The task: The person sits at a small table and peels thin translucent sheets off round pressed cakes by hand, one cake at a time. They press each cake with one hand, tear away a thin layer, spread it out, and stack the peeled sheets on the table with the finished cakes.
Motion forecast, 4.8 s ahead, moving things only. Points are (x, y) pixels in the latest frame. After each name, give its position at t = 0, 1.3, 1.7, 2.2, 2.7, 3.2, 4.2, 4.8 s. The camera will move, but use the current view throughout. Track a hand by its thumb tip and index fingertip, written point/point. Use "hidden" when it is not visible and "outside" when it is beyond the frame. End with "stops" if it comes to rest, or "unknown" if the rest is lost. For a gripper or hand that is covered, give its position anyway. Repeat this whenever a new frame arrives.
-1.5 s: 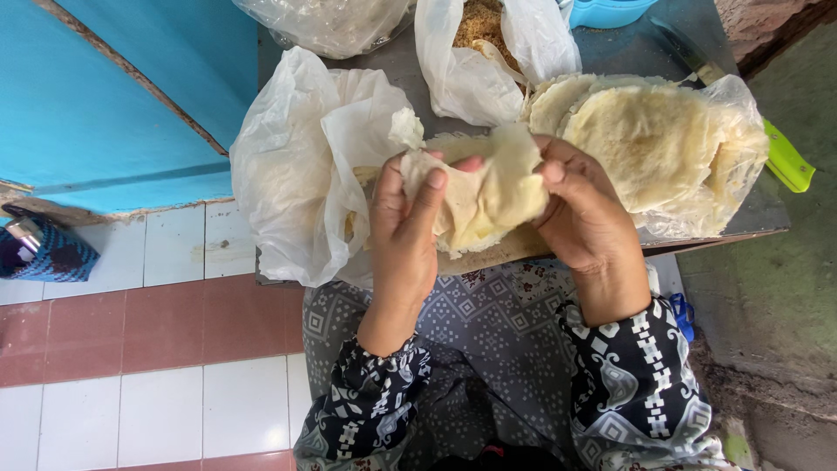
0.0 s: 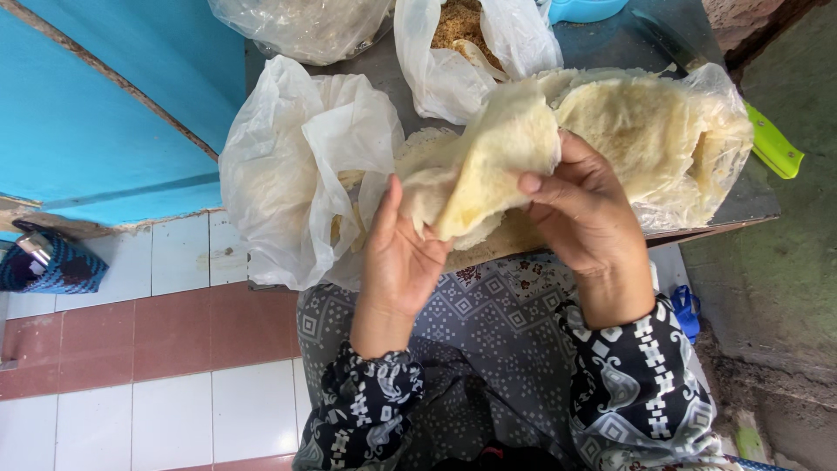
thin round pastry sheet: (429, 187) (394, 203) (332, 153) (435, 186) (437, 166) (432, 175) (439, 182) (432, 174)
thin round pastry sheet: (504, 154) (522, 175) (654, 98) (571, 83) (571, 83) (571, 83) (571, 83) (606, 78)
left hand: (399, 184)/(435, 166) (364, 215)/(370, 169) (327, 167)/(336, 117) (478, 156)/(482, 139) (438, 200)/(451, 188) (421, 236)/(430, 219) (425, 276)/(431, 256) (385, 227)/(390, 198)
right hand: (525, 182)/(521, 135) (584, 172)/(578, 130) (659, 110)/(662, 89) (492, 174)/(467, 108) (475, 188)/(473, 181) (493, 229)/(482, 211) (458, 259)/(460, 246) (658, 69)/(651, 73)

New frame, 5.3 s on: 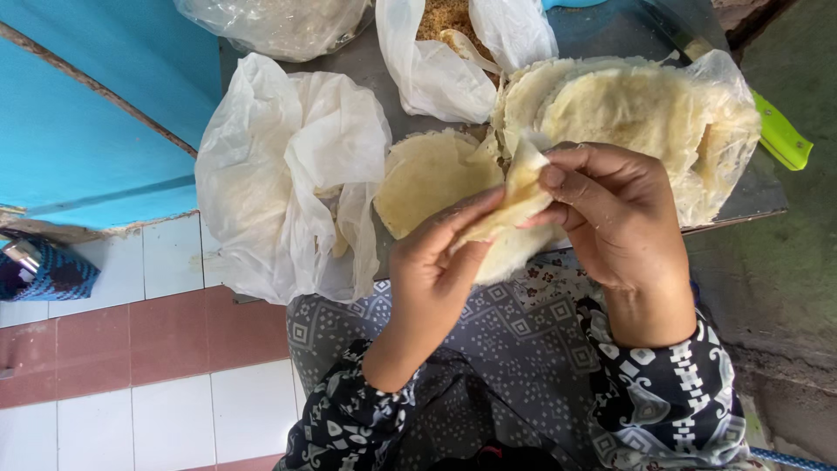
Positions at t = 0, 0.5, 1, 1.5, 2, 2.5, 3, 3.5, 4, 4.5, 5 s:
thin round pastry sheet: (513, 209) (477, 187) (460, 238) (470, 235) (445, 243) (508, 195) (463, 195) (531, 150) (448, 185) stops
thin round pastry sheet: hidden hidden hidden hidden hidden (330, 206) (256, 196) stops
left hand: (496, 232)/(495, 190) (471, 248)/(475, 209) (450, 243)/(447, 213) (444, 229)/(448, 194) (394, 217)/(410, 199) (244, 207)/(270, 187) (395, 182)/(391, 140) (360, 145)/(378, 143) (386, 166)/(410, 166) (410, 174)/(401, 172) (405, 182)/(399, 170)
right hand: (560, 171)/(546, 157) (494, 238)/(481, 216) (478, 238)/(478, 214) (496, 216)/(500, 201) (487, 218)/(466, 199) (595, 154)/(576, 140) (511, 168)/(496, 142) (536, 112)/(528, 103) (451, 155)/(439, 125) (475, 155)/(460, 123) (478, 153)/(461, 125)

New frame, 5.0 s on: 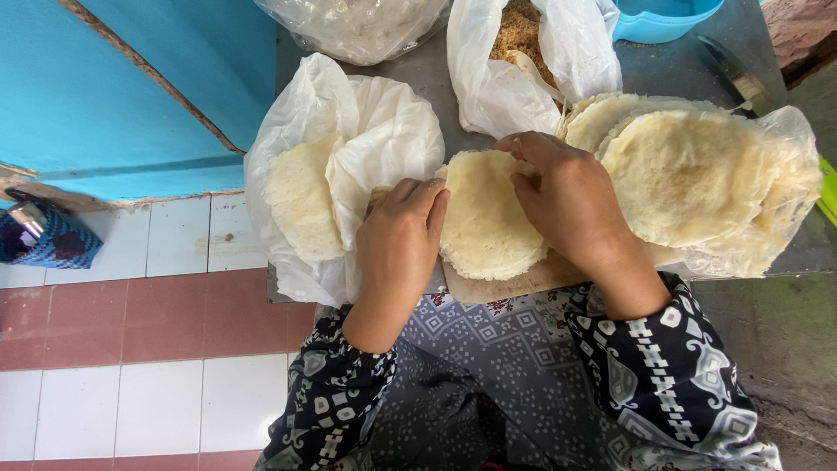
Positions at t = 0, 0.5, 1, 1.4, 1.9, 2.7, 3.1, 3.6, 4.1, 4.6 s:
thin round pastry sheet: (490, 209) (479, 212) (472, 215) hidden hidden hidden hidden hidden hidden hidden
thin round pastry sheet: (305, 196) (306, 181) (301, 177) (490, 223) (511, 225) (491, 207) (503, 210) (514, 215) stops
thin round pastry sheet: (687, 177) (687, 177) (687, 177) (687, 177) (687, 177) (687, 177) (687, 177) (687, 177) (669, 155) (664, 165)
left hand: (445, 195)/(440, 183) (332, 198)/(298, 176) (269, 166)/(252, 172) (420, 199)/(407, 173) (445, 186)/(447, 180) (462, 175)/(457, 142) (467, 217)/(484, 179) (506, 233)/(482, 167) (503, 217)/(480, 148) (597, 232)/(612, 189)
right hand: (520, 174)/(507, 145) (503, 176)/(502, 170) (487, 175)/(479, 159) (454, 196)/(445, 161) (519, 168)/(506, 166) (530, 164)/(522, 138) (514, 170)/(504, 141) (586, 165)/(589, 157) (629, 183)/(633, 182) (645, 159)/(640, 159)

